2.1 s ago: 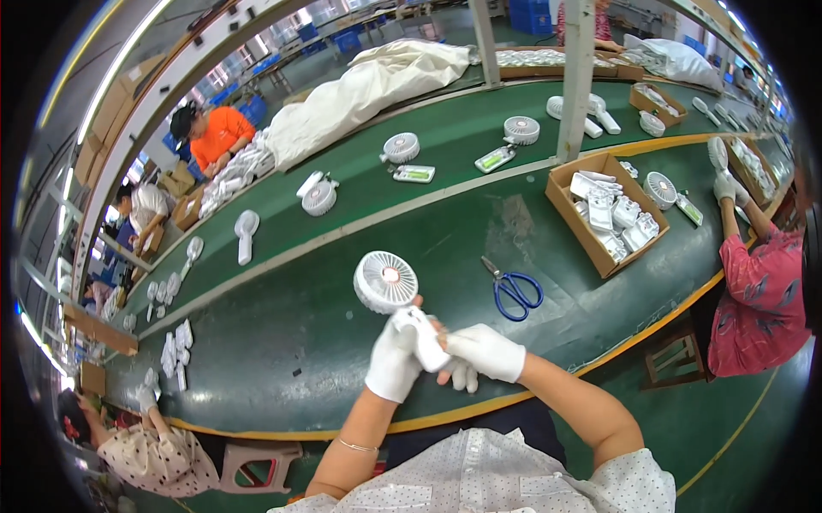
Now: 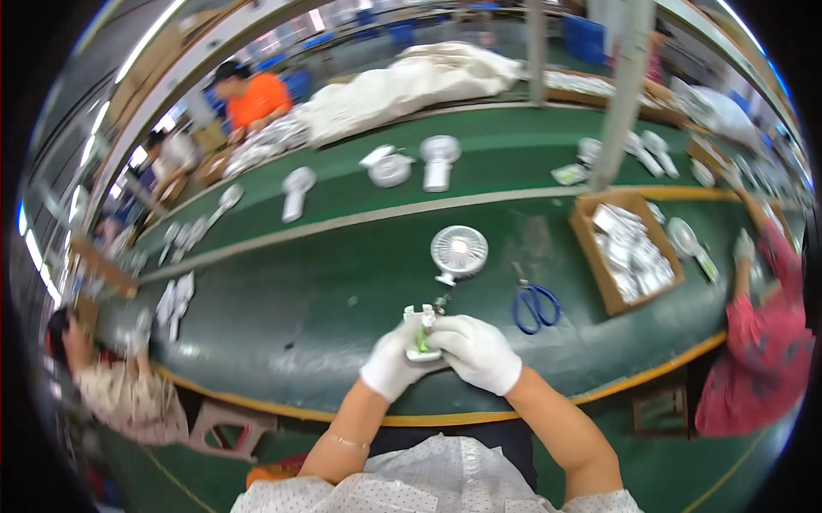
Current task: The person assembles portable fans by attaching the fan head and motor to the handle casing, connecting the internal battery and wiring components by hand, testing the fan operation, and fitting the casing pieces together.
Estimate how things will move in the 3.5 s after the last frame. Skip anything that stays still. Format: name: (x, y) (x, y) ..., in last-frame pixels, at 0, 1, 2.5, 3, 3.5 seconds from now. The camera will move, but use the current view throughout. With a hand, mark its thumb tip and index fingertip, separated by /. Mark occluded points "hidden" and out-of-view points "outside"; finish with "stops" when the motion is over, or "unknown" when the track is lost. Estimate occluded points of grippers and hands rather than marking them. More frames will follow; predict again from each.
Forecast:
white handheld fan: (452, 269) (452, 313) (394, 336) stops
left hand: (420, 320)/(435, 312) (411, 322)/(429, 327) (435, 349)/(451, 354) (425, 341)/(449, 350) (429, 341)/(447, 349)
right hand: (444, 351)/(431, 340) (497, 303)/(476, 295) (441, 367)/(431, 359) (458, 358)/(452, 344) (454, 359)/(443, 353)

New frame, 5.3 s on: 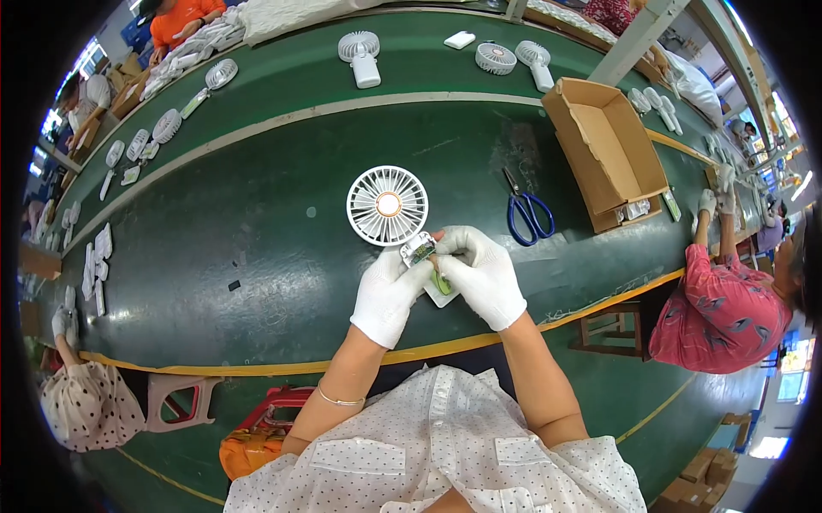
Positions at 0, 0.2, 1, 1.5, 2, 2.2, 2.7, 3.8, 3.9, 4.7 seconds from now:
white handheld fan: (396, 222) (387, 218) (406, 250) (400, 229) (391, 231) (389, 218) (371, 218) (381, 236) (381, 238) (423, 229)
empty cardboard box: (606, 141) (606, 141) (338, 162) outside outside stops
white plastic handle cover: hidden hidden hidden hidden (593, 142) (601, 141) (481, 252) (431, 265) (433, 267) (442, 285)
left hand: (427, 262)/(435, 242) (418, 256)/(420, 246) (433, 281)/(436, 264) (429, 264)/(435, 248) (423, 268)/(425, 254) (422, 255)/(425, 241) (413, 251)/(410, 236) (415, 263)/(419, 235) (417, 264)/(420, 237) (433, 278)/(441, 243)
right hand: (436, 261)/(436, 249) (438, 292)/(444, 246) (467, 236)/(466, 213) (511, 67)/(494, 54) (596, 171)/(599, 164) (605, 166)/(602, 161) (511, 259)/(503, 237) (443, 304)/(441, 275) (444, 306)/(442, 280) (444, 308)/(434, 314)

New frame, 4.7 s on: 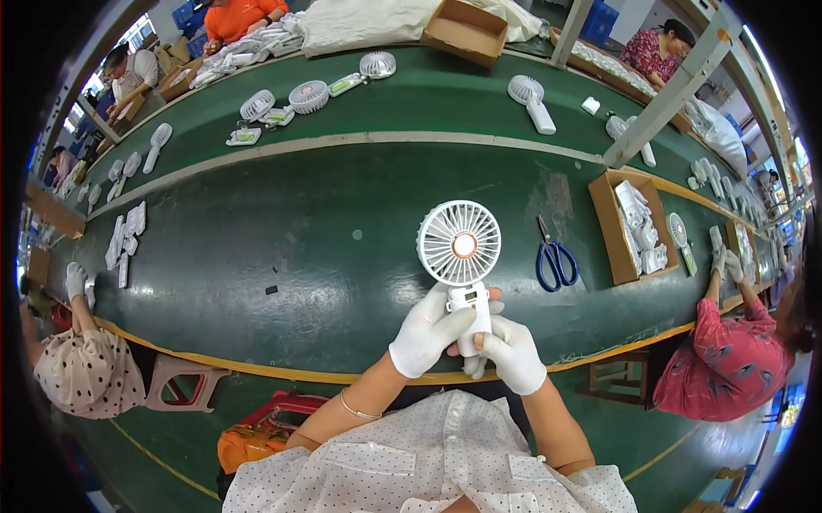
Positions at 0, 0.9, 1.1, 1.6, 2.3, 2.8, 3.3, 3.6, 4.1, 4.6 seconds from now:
white handheld fan: (461, 263) (414, 247) (417, 252) (421, 251) (418, 246) (412, 245) (415, 253) (440, 253) (487, 243) (428, 235)
white plastic handle cover: (471, 317) (430, 279) (435, 299) (495, 284) (504, 284) (435, 282) (459, 289) (475, 293) (526, 290) (449, 291)
left hand: (466, 309)/(476, 278) (420, 252)/(444, 251) (417, 251)/(443, 251) (450, 282)/(461, 279) (447, 299)/(463, 273) (454, 303)/(464, 277) (445, 286)/(450, 261) (450, 293)/(455, 275) (462, 301)/(465, 274) (418, 275)/(423, 250)
right hand: (471, 337)/(459, 343) (435, 284)/(451, 269) (449, 283)/(457, 271) (519, 279)/(522, 254) (526, 314)/(534, 277) (468, 316)/(470, 280) (477, 330)/(475, 303) (458, 338)/(461, 325) (467, 332)/(462, 331) (455, 311)/(451, 336)

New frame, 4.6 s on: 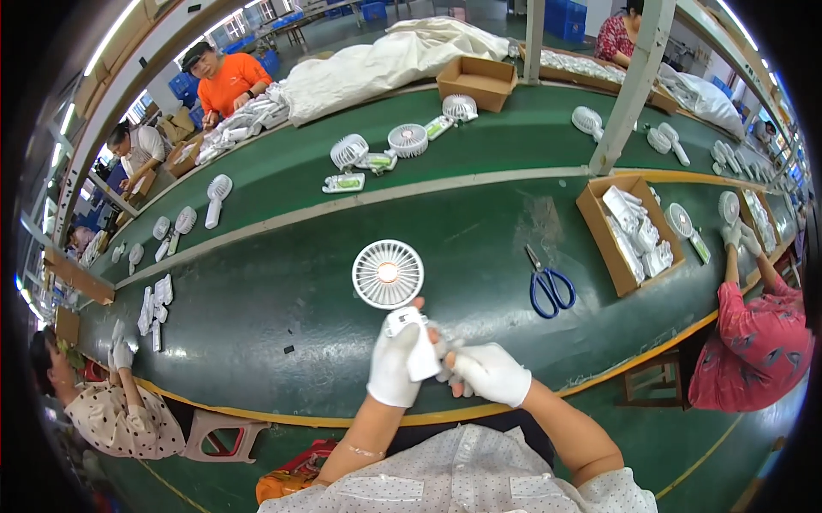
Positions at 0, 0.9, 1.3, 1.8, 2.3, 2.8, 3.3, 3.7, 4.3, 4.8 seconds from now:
white handheld fan: (394, 295) (345, 140) stops
white fan with open battery handle: (348, 155) (376, 148) (379, 152) (374, 199) (394, 308) (412, 311) stops
white plastic handle cover: (415, 344) (345, 158) stops
left hand: (410, 326)/(416, 300) (383, 181)/(364, 169) (377, 177)/(362, 177) (374, 223)/(371, 219) (442, 317)/(448, 310) (459, 341)/(464, 333) (462, 342)/(465, 333) (461, 344)/(465, 329) (461, 344)/(464, 330) (461, 342)/(465, 322)
right hand: (450, 354)/(452, 377) (463, 329)/(460, 326) (462, 326)/(459, 323) (461, 324)/(456, 320) (469, 325)/(463, 324) (477, 318)/(472, 322) (473, 331)/(472, 327) stops

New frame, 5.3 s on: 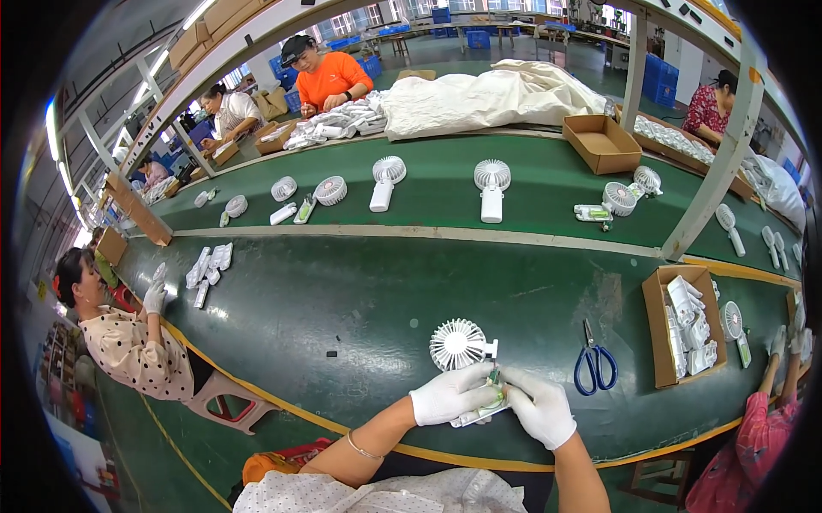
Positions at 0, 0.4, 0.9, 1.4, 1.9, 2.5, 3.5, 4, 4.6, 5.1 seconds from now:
white fan with open battery handle: (464, 355) (461, 355) (447, 339) (442, 335) (483, 385) (471, 374) (480, 423) (490, 409) (491, 393) (491, 393)
empty cardboard box: (601, 144) (601, 144) (601, 144) (601, 144) (601, 144) (601, 144) (613, 154) (627, 164) (434, 239) (448, 300)
left hand: (494, 394)/(502, 376) (489, 392)/(501, 373) (476, 370)/(489, 348) (470, 364)/(482, 348) (471, 471)/(487, 463) (451, 339)/(464, 338) (465, 384)/(465, 370) (476, 381)/(474, 367) (421, 340)/(389, 312) (450, 377)/(441, 370)
right hand: (511, 390)/(504, 371) (504, 402)/(500, 378) (507, 389)/(506, 366) (480, 412)/(480, 397) (495, 396)/(506, 350) (482, 410)/(493, 363) (634, 193)/(635, 170) (654, 190)/(655, 185) (530, 285)/(524, 271) (562, 370)/(561, 354)

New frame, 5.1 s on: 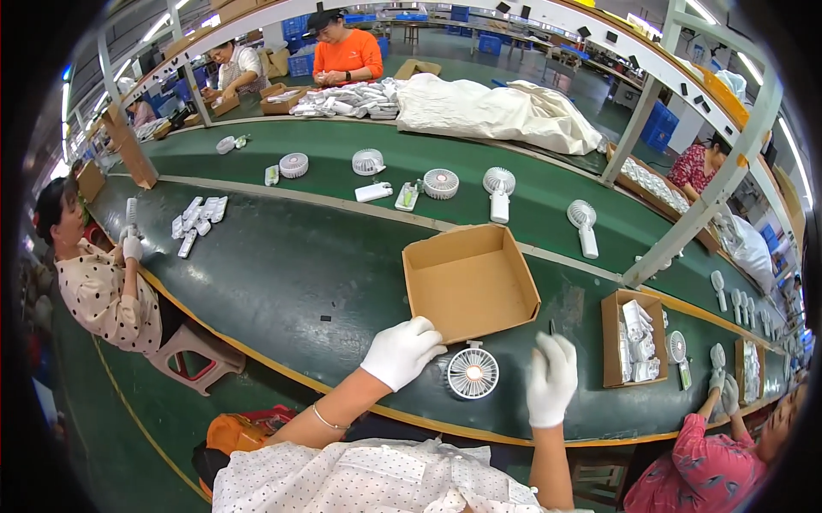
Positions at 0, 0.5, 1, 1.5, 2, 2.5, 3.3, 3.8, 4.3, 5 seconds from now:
white fan with open battery handle: (471, 371) (471, 371) (471, 371) (471, 371) (474, 364) (502, 363) (493, 381) (508, 375) (550, 375) (514, 366)
empty cardboard box: (470, 282) (417, 286) (226, 72) hidden hidden hidden hidden hidden hidden hidden
left hand: (442, 351)/(435, 344) (409, 355)/(400, 349) (230, 120)/(213, 88) (364, 308)/(354, 273) (441, 370)/(455, 333) (462, 370)/(468, 338) (452, 343)/(458, 311) (478, 383)/(484, 351) (491, 365)/(493, 351) (496, 387)/(496, 387)
right hand: (535, 356)/(538, 342) (520, 404)/(520, 397) (524, 398)/(523, 391) (523, 403)/(521, 397) (503, 394)/(520, 371) (521, 369)/(526, 350) (523, 383)/(514, 361) (544, 380)/(526, 358) (589, 370)/(568, 350) (534, 334)/(530, 309)

